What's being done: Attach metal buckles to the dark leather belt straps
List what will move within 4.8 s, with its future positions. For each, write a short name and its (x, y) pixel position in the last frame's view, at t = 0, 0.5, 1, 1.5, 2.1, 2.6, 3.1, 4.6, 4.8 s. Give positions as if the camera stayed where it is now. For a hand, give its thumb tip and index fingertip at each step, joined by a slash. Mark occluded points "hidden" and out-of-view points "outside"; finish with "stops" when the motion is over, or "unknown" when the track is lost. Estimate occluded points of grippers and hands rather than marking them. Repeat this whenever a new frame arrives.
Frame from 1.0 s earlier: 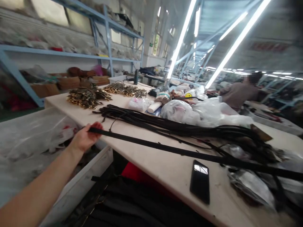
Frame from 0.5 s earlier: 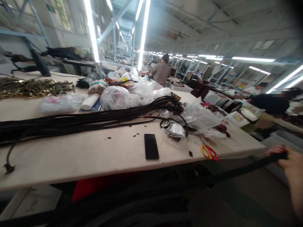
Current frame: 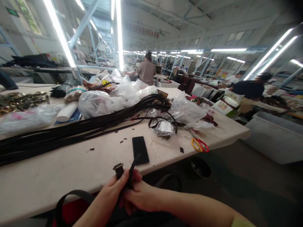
dark belt strap with metal slider: (121, 180) (115, 170) (111, 178) (110, 178) (109, 181) (117, 192) (125, 184) (138, 188) (123, 193)
small metal buckle: hidden hidden (161, 134) (126, 158) (121, 172) hidden hidden hidden hidden
left hand: (126, 172)/(131, 174) (121, 163)/(122, 168) (120, 170)/(121, 178) (118, 167)/(119, 174) (114, 170)/(120, 180) (118, 178)/(126, 177) (125, 177)/(130, 175) (134, 188)/(128, 190) (131, 188)/(126, 190)
right hand: (121, 195)/(121, 212) (162, 135)/(161, 134) (163, 131)/(162, 133) (130, 154)/(129, 159) (127, 163)/(118, 165) (158, 145)/(154, 151) (128, 170)/(127, 174) unknown

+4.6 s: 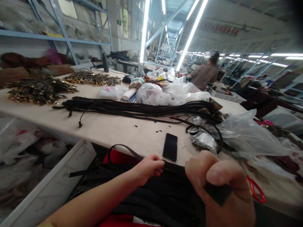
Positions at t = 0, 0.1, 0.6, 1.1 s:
dark belt strap with metal slider: (169, 166) (162, 160) (156, 159) (161, 154)
left hand: (166, 165)/(161, 163) (166, 162)/(161, 162) (164, 161)/(160, 160) (159, 146)/(152, 140)

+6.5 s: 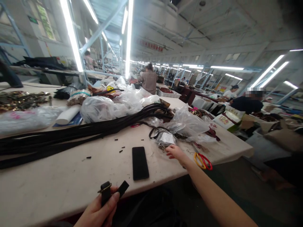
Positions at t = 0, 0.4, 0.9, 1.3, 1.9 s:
dark belt strap with metal slider: hidden (115, 194) (112, 197) (110, 198) (106, 215)
small metal buckle: (166, 150) (121, 186) (122, 189) (119, 194) (113, 215)
right hand: (165, 149)/(165, 151) (128, 180)/(133, 183) (126, 183)/(125, 183) (129, 180)/(119, 183) (116, 215)/(109, 207)

